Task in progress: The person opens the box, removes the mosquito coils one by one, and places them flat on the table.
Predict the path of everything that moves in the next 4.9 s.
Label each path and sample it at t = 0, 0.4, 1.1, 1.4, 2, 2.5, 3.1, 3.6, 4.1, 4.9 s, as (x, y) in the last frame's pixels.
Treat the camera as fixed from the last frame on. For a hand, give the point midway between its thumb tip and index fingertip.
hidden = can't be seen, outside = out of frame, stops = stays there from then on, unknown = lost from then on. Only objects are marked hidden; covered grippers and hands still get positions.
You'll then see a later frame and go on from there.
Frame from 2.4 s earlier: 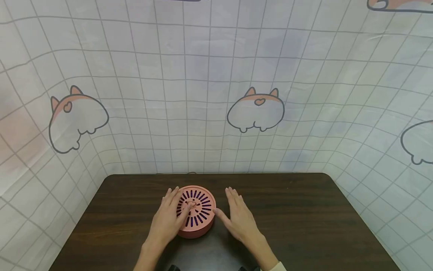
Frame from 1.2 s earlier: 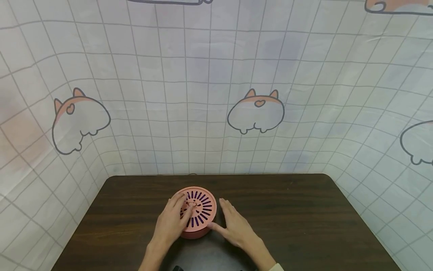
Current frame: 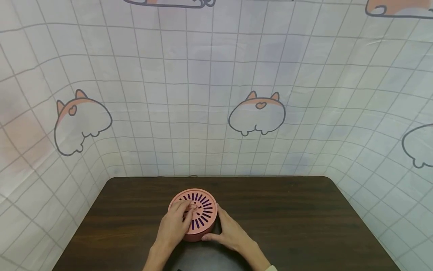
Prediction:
pink slotted round lid: (193, 209) (193, 209) (193, 209) (193, 209) (193, 210) (192, 209) (189, 207) (179, 204) (162, 202) (144, 203)
left hand: (192, 203) (193, 203) (191, 202) (191, 202) (192, 202) (191, 201) (187, 199) (178, 196) (160, 194) (142, 197)

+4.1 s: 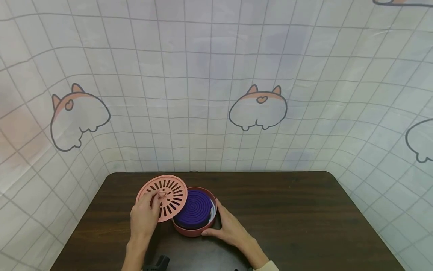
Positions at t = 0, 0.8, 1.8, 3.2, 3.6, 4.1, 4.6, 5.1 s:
pink slotted round lid: (162, 198) (143, 199) (137, 208) stops
left hand: (160, 190) (141, 193) (136, 201) (136, 205) (136, 205) (137, 205) (137, 202) (137, 196)

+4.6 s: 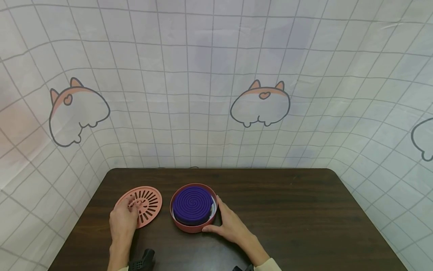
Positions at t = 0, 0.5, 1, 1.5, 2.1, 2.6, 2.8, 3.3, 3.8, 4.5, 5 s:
left hand: (137, 198) (137, 193) (147, 192) (158, 194) (168, 198) (171, 199) stops

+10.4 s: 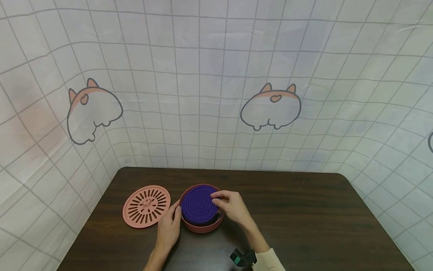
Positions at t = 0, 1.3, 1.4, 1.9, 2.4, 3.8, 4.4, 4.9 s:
purple mosquito coil: (201, 204) (216, 189) (218, 187) (229, 182) (236, 181) (245, 186) stops
right hand: (212, 197) (227, 184) (229, 184) (239, 180) (245, 180) (252, 185) (252, 186) (254, 187)

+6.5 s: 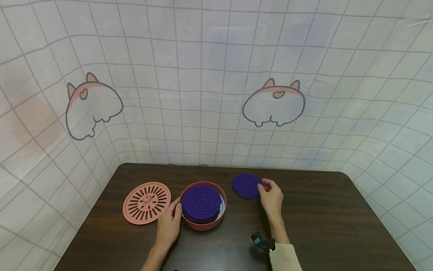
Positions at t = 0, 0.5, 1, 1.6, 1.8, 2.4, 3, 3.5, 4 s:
right hand: (258, 180) (257, 177) (254, 175) (245, 175) (241, 176) (230, 180) (221, 185) (217, 190) (216, 192)

